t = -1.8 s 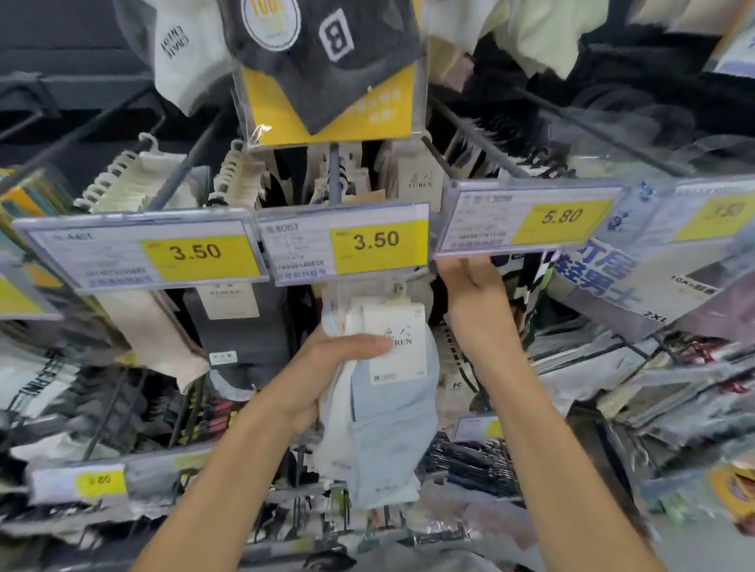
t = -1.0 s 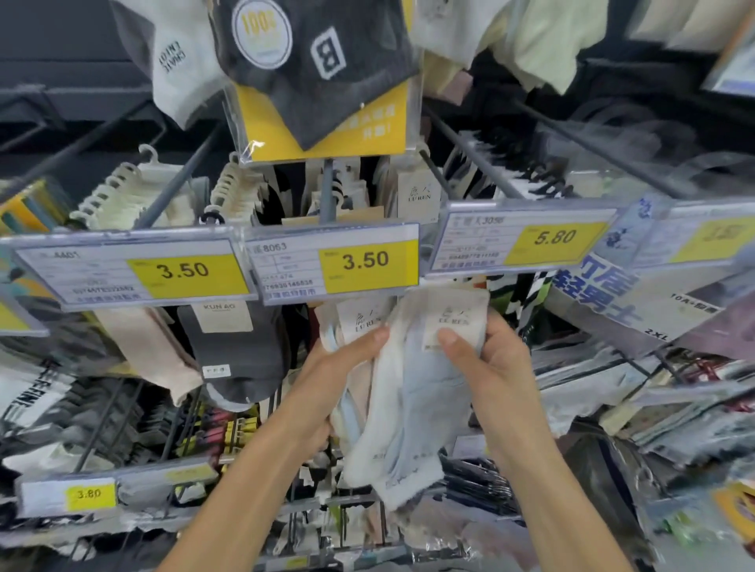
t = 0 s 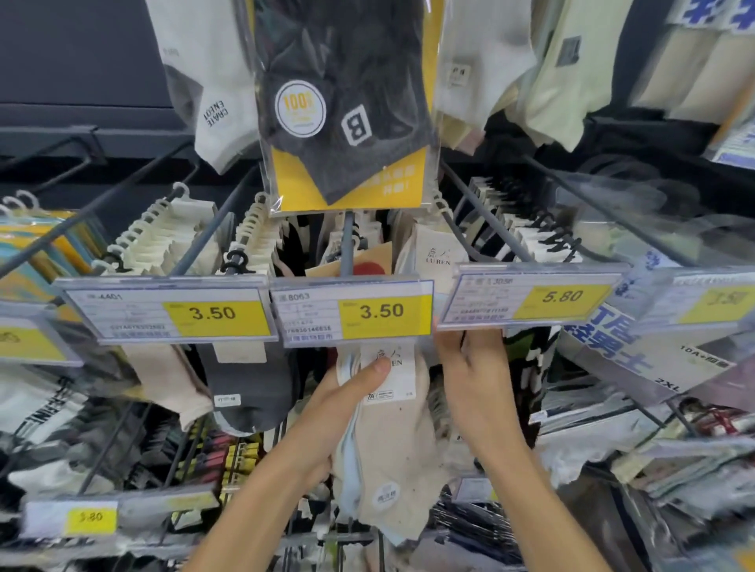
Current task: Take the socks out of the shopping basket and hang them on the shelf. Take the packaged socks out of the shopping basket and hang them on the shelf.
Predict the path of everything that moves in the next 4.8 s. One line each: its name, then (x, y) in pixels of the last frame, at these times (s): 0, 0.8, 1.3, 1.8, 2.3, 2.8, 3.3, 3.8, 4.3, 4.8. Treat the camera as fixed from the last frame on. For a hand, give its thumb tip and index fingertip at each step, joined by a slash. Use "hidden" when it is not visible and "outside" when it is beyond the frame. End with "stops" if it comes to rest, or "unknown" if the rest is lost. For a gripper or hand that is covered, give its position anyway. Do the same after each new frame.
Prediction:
beige ankle socks: (395, 442) (441, 448) (455, 368) (443, 341) (444, 339) hidden hidden hidden hidden hidden
cream dotted ankle socks: hidden (372, 431) (379, 435) (391, 447) (418, 449) (459, 365) (425, 359) hidden hidden hidden
left hand: (390, 362)/(390, 332) (412, 383)/(420, 356) (396, 379)/(407, 367) (413, 397)/(416, 374) (445, 402)/(447, 372) (417, 436)/(420, 429) (408, 486)/(421, 475) outside outside outside
right hand: (436, 321)/(433, 300) (441, 410)/(441, 378) (473, 311)/(466, 295) (451, 311)/(453, 312) (441, 400)/(429, 375) (494, 307)/(488, 272) (470, 322)/(460, 330) outside outside outside

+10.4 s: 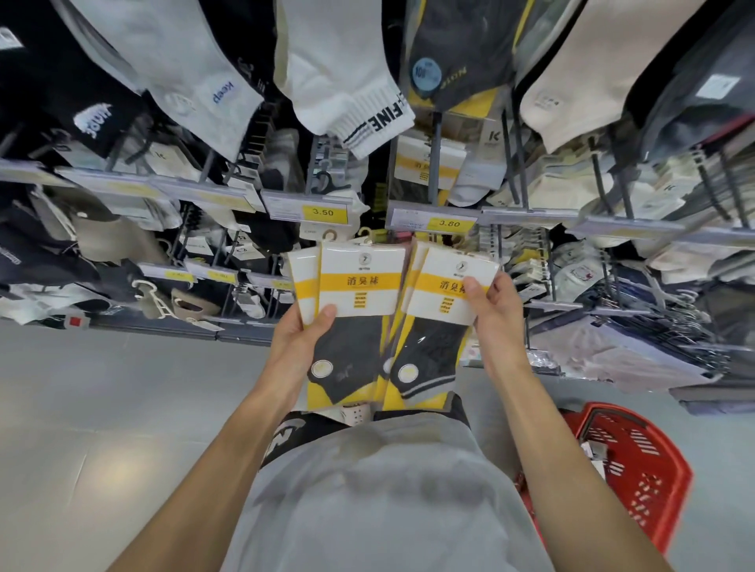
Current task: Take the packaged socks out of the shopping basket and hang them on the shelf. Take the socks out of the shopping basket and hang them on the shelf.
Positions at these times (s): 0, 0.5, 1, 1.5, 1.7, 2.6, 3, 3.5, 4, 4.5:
yellow packs of dark striped socks: (432, 328) (436, 233) (428, 197) (421, 165) (421, 165) (421, 165) hidden hidden hidden hidden
yellow packs of dark gray socks: (348, 330) (365, 351) (367, 349) (363, 341) (380, 337) (436, 219) (433, 207) (426, 187) hidden hidden
left hand: (332, 307)/(338, 293) (345, 323)/(354, 308) (351, 322)/(354, 300) (346, 313)/(357, 296) (365, 311)/(374, 293) (336, 382)/(350, 381) (325, 404)/(335, 405) (394, 423)/(400, 424) (571, 521)/(586, 533) (587, 516)/(585, 519)
right hand: (464, 282)/(468, 272) (477, 201)/(480, 177) (440, 178)/(457, 174) (425, 274)/(424, 256) (407, 299)/(416, 271) (461, 213)/(469, 190) (455, 215)/(454, 217) (476, 311)/(477, 288) outside (586, 537)/(587, 548)

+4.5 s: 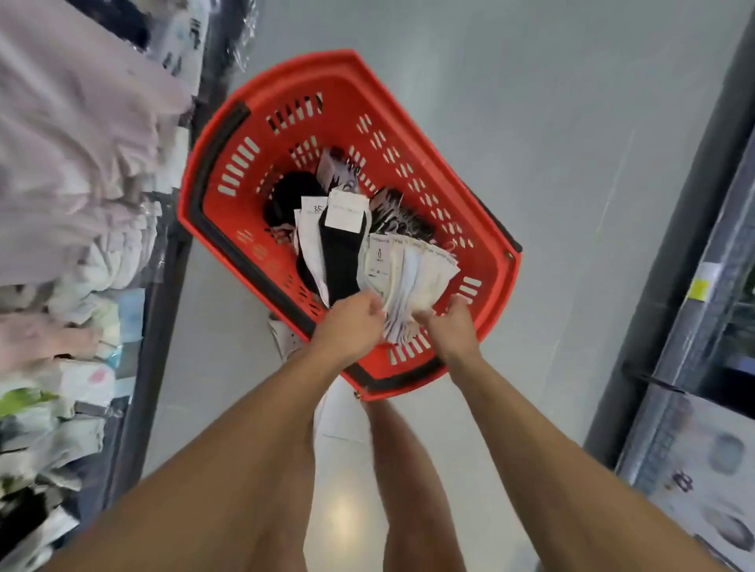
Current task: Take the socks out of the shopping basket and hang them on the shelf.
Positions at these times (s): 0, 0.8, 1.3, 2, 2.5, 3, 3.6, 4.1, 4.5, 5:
left hand: (377, 313)/(384, 314) (385, 302)/(388, 285) unknown
right hand: (412, 314)/(432, 302) (399, 263)/(440, 257) unknown

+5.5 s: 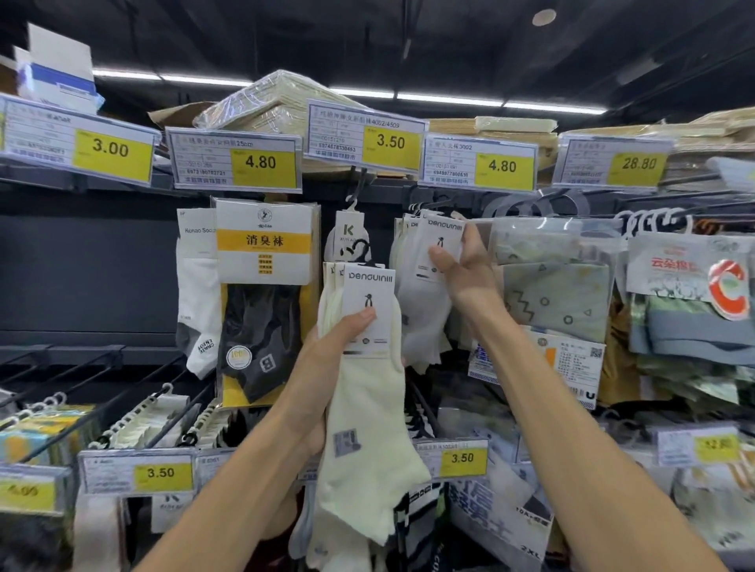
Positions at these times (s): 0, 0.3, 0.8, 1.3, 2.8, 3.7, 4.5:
pale blue penguin-label socks: (427, 295) (422, 301) (423, 249) (423, 249) hidden hidden hidden
cream penguin-label socks: (366, 407) (361, 409) (368, 417) (394, 407) (426, 265) (426, 265) hidden
off-white penguin-label socks: hidden hidden hidden (347, 302) (370, 390) (423, 305) hidden
left hand: (376, 314)/(387, 317) (376, 318)/(387, 317) (389, 327)/(391, 306) (370, 303)/(387, 289) (382, 311)/(395, 295) (422, 400)/(410, 406) outside
right hand: (434, 245)/(444, 222) (423, 248)/(440, 215) (392, 298)/(401, 264) (403, 303)/(404, 284) (403, 297)/(400, 261) (441, 238)/(444, 209) outside

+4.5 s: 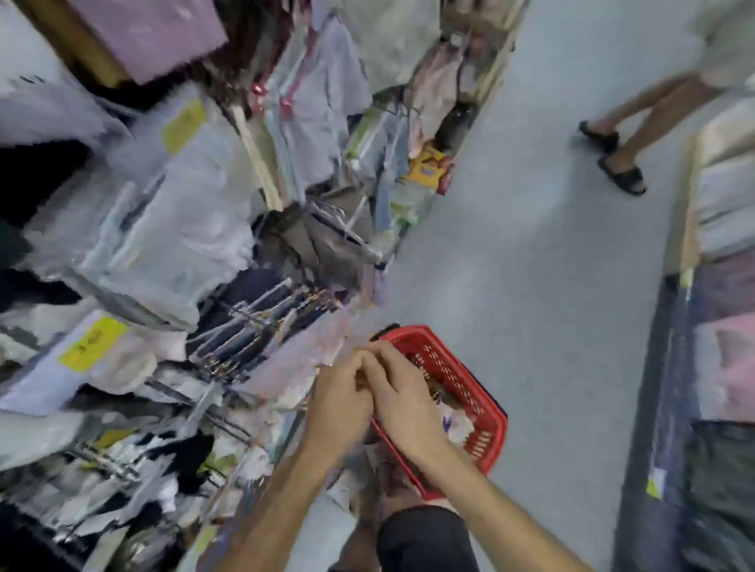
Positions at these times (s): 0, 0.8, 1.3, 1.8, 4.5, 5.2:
left hand: (367, 386)/(389, 386) (409, 403)/(385, 396) (412, 402)/(396, 396) (420, 433)/(416, 414) unknown
right hand: (366, 360)/(353, 363) (420, 414)/(423, 402) (423, 426)/(412, 405) (431, 414)/(427, 404) unknown

